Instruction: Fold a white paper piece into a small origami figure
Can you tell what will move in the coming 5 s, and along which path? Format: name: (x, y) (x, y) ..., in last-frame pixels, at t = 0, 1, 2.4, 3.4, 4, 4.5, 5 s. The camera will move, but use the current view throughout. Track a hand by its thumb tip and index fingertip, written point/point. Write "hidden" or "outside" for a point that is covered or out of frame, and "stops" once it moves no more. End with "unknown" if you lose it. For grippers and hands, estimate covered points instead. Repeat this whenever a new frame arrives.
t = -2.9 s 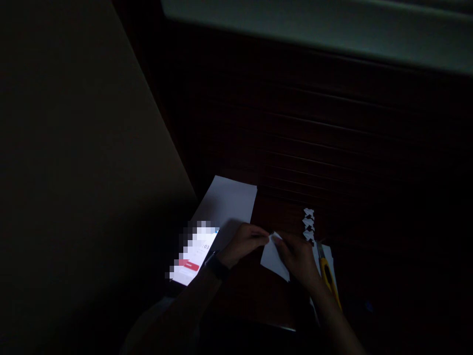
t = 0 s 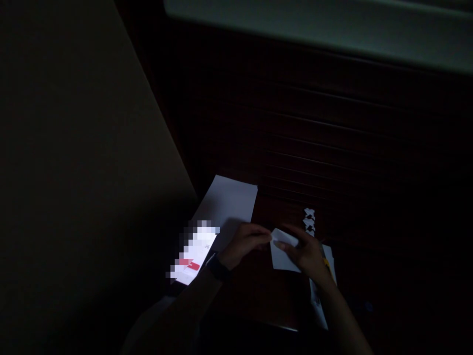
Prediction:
small folded white paper: (283, 252) (277, 243) (279, 241) (269, 255) (272, 254) (272, 260) (272, 261)
left hand: (272, 238)/(274, 236) (267, 227)/(271, 228) (266, 225)/(271, 221) (278, 240)/(280, 241) (281, 241)/(281, 240) (276, 240)/(273, 239) (273, 239)/(272, 242)
right hand: (282, 241)/(283, 227) (290, 239)/(282, 226) (286, 246)/(277, 233) (283, 235)/(281, 236) (287, 234)/(286, 235) (284, 234)/(282, 236) (282, 236)/(281, 237)

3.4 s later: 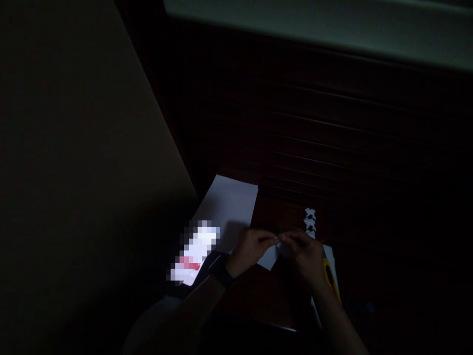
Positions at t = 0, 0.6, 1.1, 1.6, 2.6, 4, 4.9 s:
small folded white paper: (271, 255) (274, 255) (273, 261) (273, 262) (272, 264) (273, 271) (271, 269)
right hand: (285, 236)/(283, 236) (289, 235)/(287, 236) (285, 235)/(284, 236) (283, 237)/(283, 238) (283, 240)/(281, 243) (288, 236)/(286, 246) (283, 240)/(282, 248)

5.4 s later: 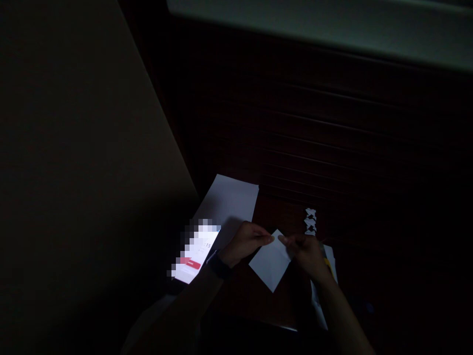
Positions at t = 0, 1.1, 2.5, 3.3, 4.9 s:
small folded white paper: (271, 261) (263, 264) (276, 245) (275, 246) (262, 237)
left hand: (274, 239)/(273, 241) (272, 230)/(267, 241) (271, 232)/(271, 231) (274, 238)/(275, 225) (259, 217)/(258, 228)
right hand: (285, 237)/(284, 247) (283, 244)/(285, 258) (289, 235)/(288, 237) (286, 238)/(285, 225) unknown

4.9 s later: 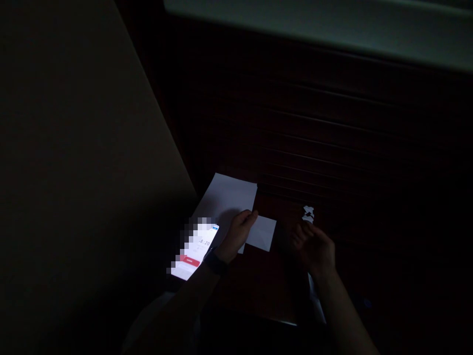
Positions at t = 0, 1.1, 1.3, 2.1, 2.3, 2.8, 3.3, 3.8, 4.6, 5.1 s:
small folded white paper: (261, 233) (263, 302) (265, 309) (269, 302) (271, 299) (273, 284) (274, 258) (270, 239) (272, 231) (273, 242)
left hand: (258, 214)/(257, 224) (266, 288)/(268, 275) (269, 298)/(271, 271) (265, 298)/(267, 286) (260, 297)/(267, 285) (265, 290)/(271, 262) (271, 243)/(266, 254) (268, 230)/(270, 238) (271, 232)/(274, 235) (278, 250)/(279, 243)

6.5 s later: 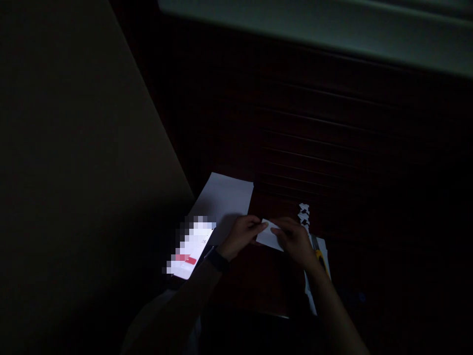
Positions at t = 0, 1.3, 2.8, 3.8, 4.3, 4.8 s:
right hand: (277, 229)/(270, 220) (279, 228)/(276, 218) (281, 227)/(278, 220) (279, 231)/(277, 223) (278, 234)/(275, 226) (278, 232)/(278, 228)

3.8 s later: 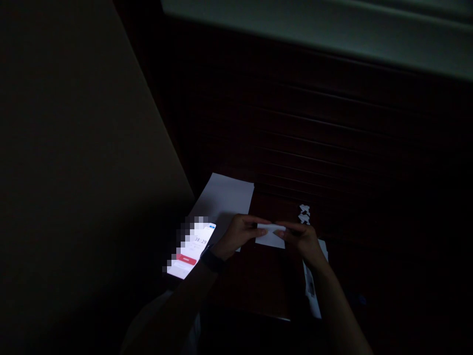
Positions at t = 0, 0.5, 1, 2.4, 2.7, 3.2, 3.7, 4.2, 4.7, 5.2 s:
small folded white paper: (271, 235) (271, 233) (270, 229) (269, 227) (269, 227) (268, 225) (272, 223) (280, 227) (276, 227) (273, 223)
left hand: (268, 232)/(271, 223) (269, 232)/(271, 227) (268, 227)/(271, 219) (265, 220)/(271, 221) (266, 220)/(272, 222) (264, 217)/(272, 223) (271, 227)/(274, 217) stops
right hand: (280, 232)/(278, 224) (279, 235)/(276, 227) (279, 233)/(279, 228) (272, 233)/(269, 220) (272, 234)/(267, 222) (274, 231)/(267, 219) (275, 229)/(272, 219) (282, 223)/(279, 225) (285, 222)/(285, 211) (280, 226)/(281, 212)

